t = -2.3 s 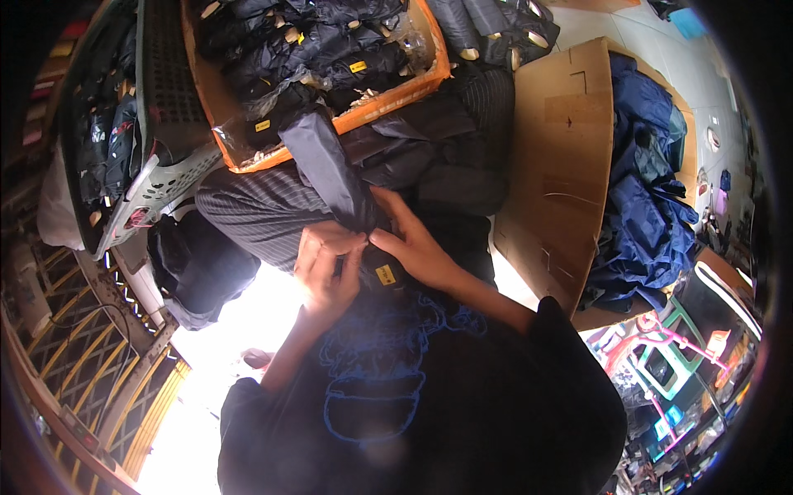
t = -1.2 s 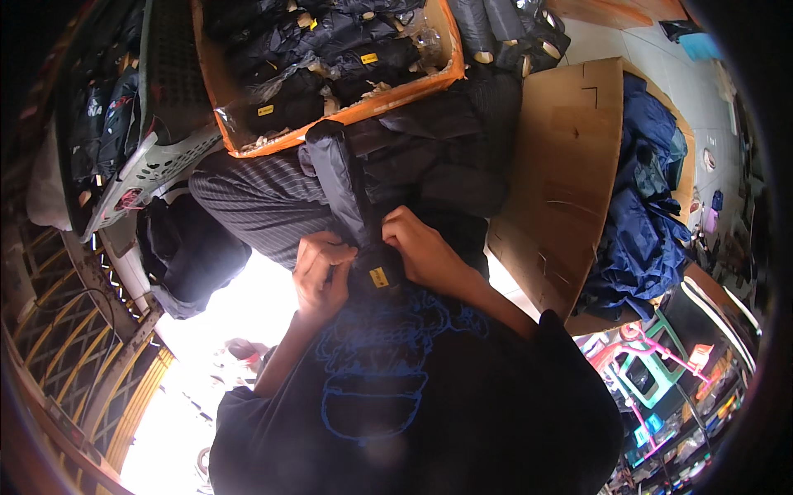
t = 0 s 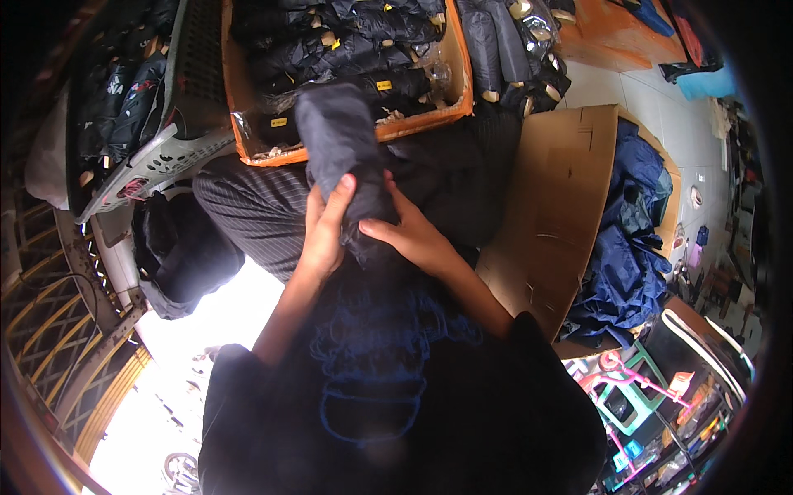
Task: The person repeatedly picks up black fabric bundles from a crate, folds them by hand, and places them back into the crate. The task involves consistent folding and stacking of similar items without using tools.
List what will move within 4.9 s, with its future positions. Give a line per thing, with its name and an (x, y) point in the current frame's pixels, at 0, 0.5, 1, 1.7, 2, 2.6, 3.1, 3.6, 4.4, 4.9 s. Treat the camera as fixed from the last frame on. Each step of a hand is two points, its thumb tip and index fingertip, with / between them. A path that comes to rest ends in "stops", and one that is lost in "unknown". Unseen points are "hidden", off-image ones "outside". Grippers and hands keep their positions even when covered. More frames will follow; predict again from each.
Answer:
black folded umbrella with yellow tag: (372, 243) (376, 223) (394, 195) (382, 188) (392, 187) (372, 197) (386, 183) (382, 204) (389, 186) (393, 198)
dark fabric umbrella sleeve: (343, 151) (333, 106) (329, 90) (298, 93) (290, 117) (357, 56) (350, 60) (371, 72) (336, 75) (318, 110)
left hand: (346, 174)/(355, 161) (369, 153)/(381, 136) (367, 166)/(363, 108) (372, 148)/(348, 96) (387, 195)/(368, 119) (355, 180)/(305, 148) (355, 171)/(356, 175) (350, 175)/(349, 169) (385, 146)/(370, 96) (401, 189)/(375, 114)
right hand: (360, 227)/(370, 187) (360, 213)/(363, 180) (365, 195)/(387, 155) (351, 207)/(373, 136) (356, 209)/(387, 138) (378, 168)/(374, 136) (368, 178)/(385, 136) (386, 183)/(376, 140) (355, 190)/(386, 131) (455, 136)/(398, 115)

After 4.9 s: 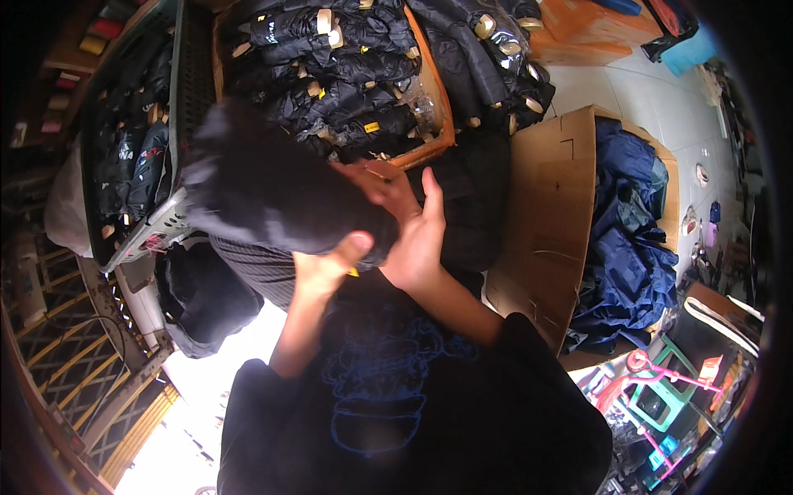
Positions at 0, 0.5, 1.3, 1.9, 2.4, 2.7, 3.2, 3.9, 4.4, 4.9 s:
dark fabric umbrella sleeve: (283, 192) (338, 209) (497, 134) (490, 131) stops
black folded umbrella with yellow tag: (288, 180) (288, 180) (288, 180) (288, 180) (288, 180) (292, 175) (287, 123) (385, 235) (390, 225) (395, 236)
dark fabric umbrella sleeve: hidden hidden hidden (431, 237) (382, 208) (244, 220) (264, 194) (321, 179) (301, 192) (302, 189)
left hand: (374, 238)/(349, 171) (392, 255)/(375, 211) (386, 240)/(385, 220) (405, 238)/(408, 220) (349, 222)/(343, 222) (243, 245)/(235, 249) (263, 225)/(254, 220) (339, 192)/(331, 187) (353, 210)/(342, 194) (342, 215)/(325, 194)
right hand: (430, 176)/(374, 165) (413, 190)/(377, 176) (483, 148)/(503, 144) (483, 252)/(486, 238) (415, 166)/(411, 160) (307, 178)/(308, 154) (308, 142)/(310, 106) (376, 222)/(381, 197) (378, 219)/(384, 181) (401, 220)/(372, 211)

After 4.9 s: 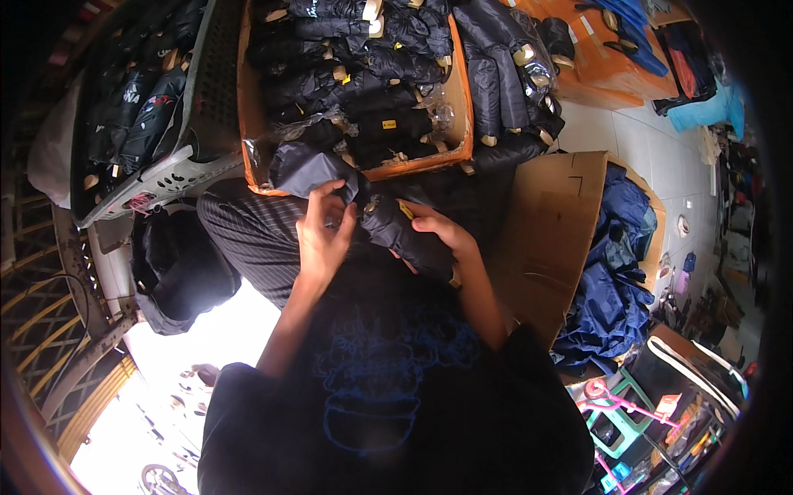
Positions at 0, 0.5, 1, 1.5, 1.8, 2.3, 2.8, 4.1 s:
black folded umbrella with yellow tag: (406, 238) (391, 236) (377, 246) (378, 257) (379, 259) (380, 265) (392, 277) (398, 280)
dark fabric umbrella sleeve: (315, 172) (315, 169) (338, 169) (358, 175) (357, 177) (355, 178) (367, 193) (375, 199)
left hand: (350, 206)/(338, 182) (342, 225)/(341, 191) (336, 230)/(334, 222) (348, 241)/(347, 237) (348, 239)/(343, 233) (346, 212)/(372, 216) (383, 245)/(376, 241) (392, 247)/(385, 228)
right hand: (413, 223)/(380, 207) (384, 230)/(377, 198) (367, 253)/(380, 212) (365, 269)/(385, 228) (367, 272)/(386, 227) (368, 274)/(386, 228) (388, 250)/(397, 224) (390, 276)/(398, 255)

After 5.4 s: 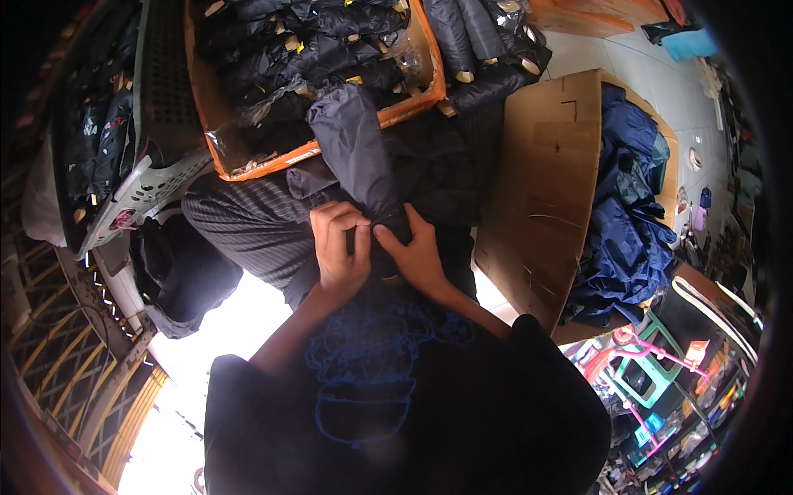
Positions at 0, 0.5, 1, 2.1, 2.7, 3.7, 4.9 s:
black folded umbrella with yellow tag: (388, 243) (385, 239) (361, 258) (357, 260) (361, 242) (353, 225) (356, 239)
dark fabric umbrella sleeve: (354, 151) (344, 148) (324, 163) (301, 187) (309, 159) (290, 143) (280, 151)
left hand: (365, 224)/(362, 220) (358, 225)/(356, 220) (335, 217)/(365, 180) (341, 227)/(335, 204) (360, 201)/(360, 188) (333, 183)/(340, 146) (362, 205)/(353, 158)
right hand: (374, 230)/(386, 214) (369, 233)/(387, 208) (360, 257)/(353, 229) (362, 252)/(351, 234) (356, 235)/(354, 197) (348, 211)/(341, 186) (343, 219)/(334, 215)

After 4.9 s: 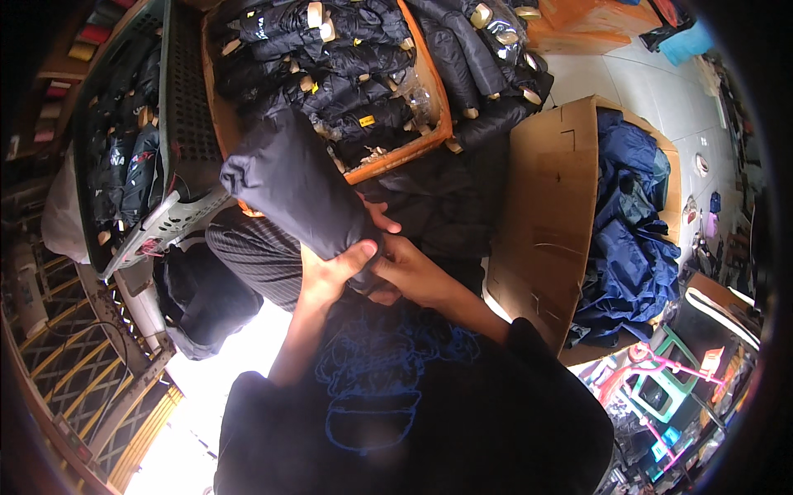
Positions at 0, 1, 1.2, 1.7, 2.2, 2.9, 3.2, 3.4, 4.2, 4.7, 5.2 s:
black folded umbrella with yellow tag: (370, 275) (440, 228) (449, 222) (478, 208) (482, 210) (488, 212) stops
dark fabric umbrella sleeve: (300, 192) (425, 190) (473, 170) (499, 169) stops
black folded umbrella with yellow tag: (373, 121) (373, 121) (373, 121) (373, 121) (373, 121) (373, 121) (373, 121) (373, 121) (373, 121) (362, 121) (353, 97)
dark fabric umbrella sleeve: hidden hidden hidden (428, 201) (391, 192) (337, 200) (345, 234) (326, 224) (293, 186) (303, 198) (290, 177)
left hand: (375, 245)/(366, 201) (429, 259)/(429, 217) (425, 217)/(424, 182) (415, 208)/(409, 199) (347, 195)/(339, 172) (328, 217)/(310, 185) (304, 221)/(319, 216) (307, 221)/(306, 211) (284, 179)/(259, 163) (335, 237)/(313, 187) (317, 222)/(313, 199)
right hand: (358, 256)/(351, 252) (442, 238)/(420, 213) (474, 205)/(458, 202) (474, 207)/(502, 179) (435, 175)/(446, 186) (348, 195)/(357, 192) (341, 184)/(363, 194) (330, 197)/(339, 199) (379, 135)/(352, 106) (384, 132)/(369, 105) (366, 88)/(368, 91)

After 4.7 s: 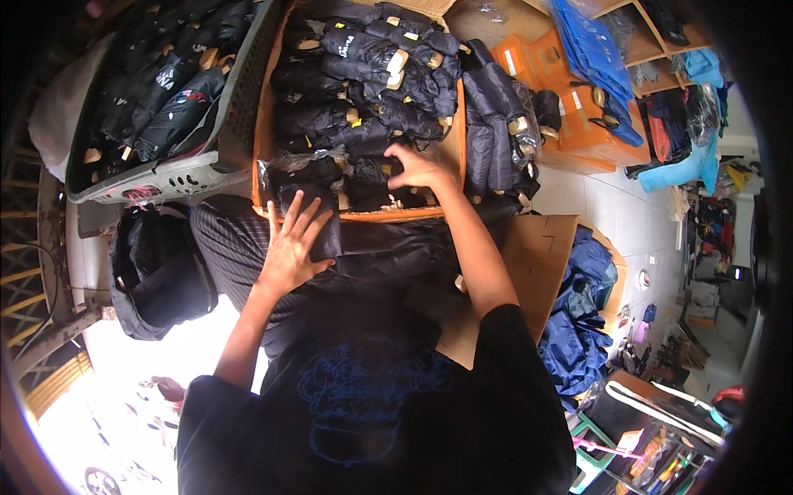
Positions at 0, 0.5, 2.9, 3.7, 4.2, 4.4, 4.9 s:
black folded umbrella with yellow tag: (378, 170) (392, 148) (389, 276) (395, 279) (369, 291) (367, 299) (379, 307)
dark fabric umbrella sleeve: (311, 218) (309, 194) (334, 207) (337, 201) (336, 214) (335, 213) (350, 222)
left hand: (325, 264)/(327, 212) (318, 245)/(321, 223) (353, 240)/(352, 226) (354, 253)/(357, 247) (342, 261)/(345, 249) (348, 262)/(350, 251) (358, 267)/(362, 254)
right hand: (389, 186)/(385, 157) (403, 145)/(397, 146) (376, 294)/(374, 252) (377, 301)/(374, 257) (351, 297)/(348, 267) (365, 279)/(351, 274) (365, 286)/(363, 274)

